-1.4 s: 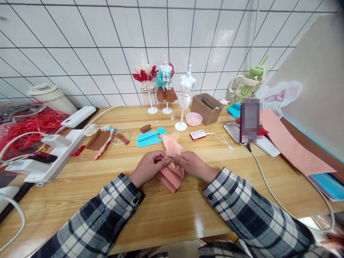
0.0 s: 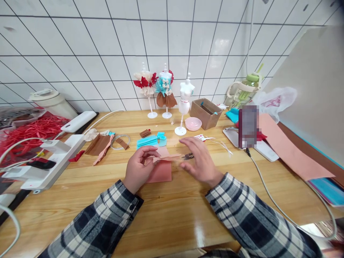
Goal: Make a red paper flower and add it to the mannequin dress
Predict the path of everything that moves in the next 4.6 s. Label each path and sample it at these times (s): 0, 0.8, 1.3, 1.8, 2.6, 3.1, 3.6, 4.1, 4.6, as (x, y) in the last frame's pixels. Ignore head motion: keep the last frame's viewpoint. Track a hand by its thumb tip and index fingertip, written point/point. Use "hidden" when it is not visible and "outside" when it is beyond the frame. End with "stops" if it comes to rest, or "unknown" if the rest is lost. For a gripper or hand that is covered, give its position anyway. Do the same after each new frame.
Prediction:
pink crepe paper strip: (161, 163) (165, 165) (164, 165) (165, 167) (170, 156) (176, 165) (163, 177) (162, 171) (164, 181)
left hand: (159, 159)/(155, 150) (164, 162)/(160, 153) (163, 161)/(162, 163) (165, 164)/(166, 161) (140, 148)/(140, 142) (179, 207)/(180, 203) (139, 174)/(168, 169) (164, 163)/(170, 156) (165, 166)/(169, 157)
right hand: (178, 162)/(180, 142) (172, 168)/(170, 163) (170, 169)/(171, 160) (179, 162)/(180, 163) (191, 150)/(189, 151) (193, 163)/(185, 162) (180, 199)/(178, 195) (167, 199)/(167, 201) (173, 160)/(173, 162)

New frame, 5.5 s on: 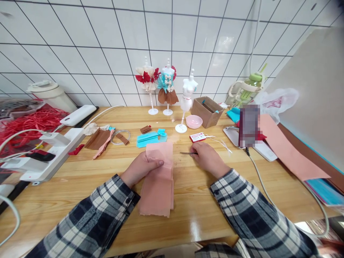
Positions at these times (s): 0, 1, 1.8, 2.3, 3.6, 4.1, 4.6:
small black thread snips: (190, 153) (182, 164) (179, 165) (179, 166) (181, 165) (180, 165) (178, 166)
left hand: (164, 163)/(164, 158) (167, 168)/(163, 168) (168, 169)/(162, 173) (169, 168)/(165, 171) (169, 167)/(162, 172) (169, 169)/(163, 172) (170, 169)/(166, 173)
right hand: (193, 154)/(191, 153) (182, 155)/(187, 168) (179, 157)/(184, 169) (179, 157)/(185, 169) (181, 156)/(186, 170) (180, 156)/(185, 170) (178, 157)/(183, 170)

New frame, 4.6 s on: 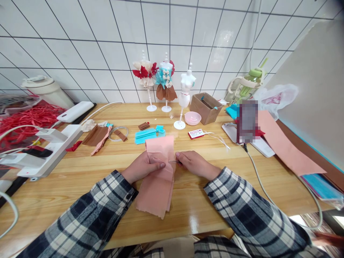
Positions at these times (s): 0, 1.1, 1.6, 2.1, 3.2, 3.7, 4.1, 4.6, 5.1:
small black thread snips: (175, 161) (174, 162) (174, 161) (174, 162) (171, 163) (168, 163) (167, 164) stops
right hand: (176, 153)/(180, 166) (174, 155)/(180, 166) (175, 154)/(180, 166) (174, 155)/(177, 165) (173, 156)/(172, 163) (171, 158)/(170, 164) (170, 159)/(168, 165) (168, 159)/(167, 164) (167, 159)/(167, 164)

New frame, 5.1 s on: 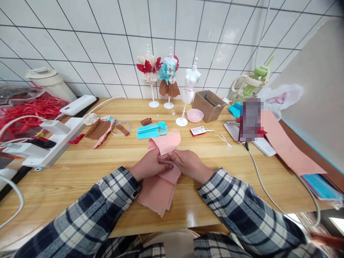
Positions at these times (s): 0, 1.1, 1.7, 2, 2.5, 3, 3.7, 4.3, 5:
pink crepe paper strip: (161, 178) (160, 179) (160, 179) (160, 179) (160, 179) (160, 177) (160, 173) (160, 164) (159, 164)
small black thread snips: (167, 159) (164, 160) (164, 161) (163, 161) (163, 161) (181, 148) (203, 147) stops
left hand: (175, 166)/(176, 151) (171, 166)/(177, 160) (172, 167)/(178, 158) (172, 166)/(178, 159) (172, 166)/(178, 159) (172, 164)/(171, 148) (169, 157)/(165, 137) (166, 150)/(165, 146) (163, 148)/(160, 148)
right hand: (169, 154)/(168, 159) (167, 156)/(170, 160) (167, 156)/(169, 161) (167, 157)/(169, 160) (168, 155)/(169, 162) (182, 145)/(184, 152) (164, 140)/(158, 130) (166, 143)/(166, 141) (170, 149)/(164, 136)

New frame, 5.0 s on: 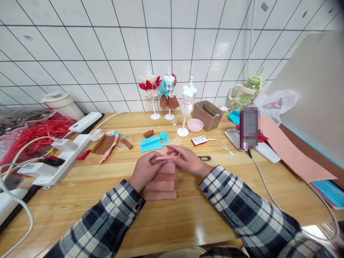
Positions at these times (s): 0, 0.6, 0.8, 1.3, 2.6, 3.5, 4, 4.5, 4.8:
pink crepe paper strip: (163, 176) (163, 178) (163, 178) (163, 176) (164, 178) (163, 180) (174, 162) (169, 168) (169, 172)
left hand: (166, 160)/(163, 161) (166, 162)/(167, 163) (162, 163)/(166, 161) (166, 162)/(164, 152) (171, 163)/(164, 145) (173, 168)/(165, 153) (168, 172)/(163, 174) (165, 168)/(166, 171) (166, 174)/(167, 174)
right hand: (174, 161)/(166, 149) (171, 165)/(169, 160) (172, 164)/(173, 165) (175, 157)/(176, 154) (170, 166)/(170, 165) (170, 162)/(171, 162) (188, 147)/(187, 146) (189, 138)/(184, 145) (183, 151)/(182, 149)

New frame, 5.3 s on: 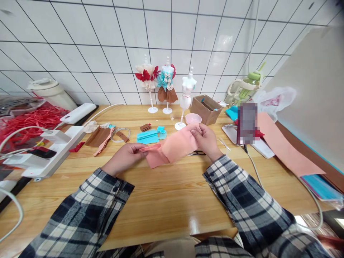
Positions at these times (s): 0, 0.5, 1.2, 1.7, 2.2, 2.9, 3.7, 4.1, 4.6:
pink crepe paper strip: (171, 147) (163, 163) (163, 170) (155, 162) (160, 164) stops
small black thread snips: (197, 153) (197, 153) (197, 153) (197, 153) (197, 153) (197, 153) (181, 146) (179, 147) (180, 149)
left hand: (151, 154)/(152, 153) (143, 155)/(149, 149) (167, 171)/(164, 177) (154, 149)/(159, 147) (158, 152)/(154, 138) (159, 152)/(161, 149) (154, 147)/(158, 146) (155, 149)/(160, 148) (158, 151)/(161, 150)
right hand: (191, 131)/(191, 132) (181, 141)/(181, 141) (184, 136)/(186, 138) (184, 152)/(171, 137) (175, 152)/(169, 149) (173, 151)/(170, 149) (181, 147)/(183, 149) (179, 149)/(181, 153) (178, 152)/(179, 155)

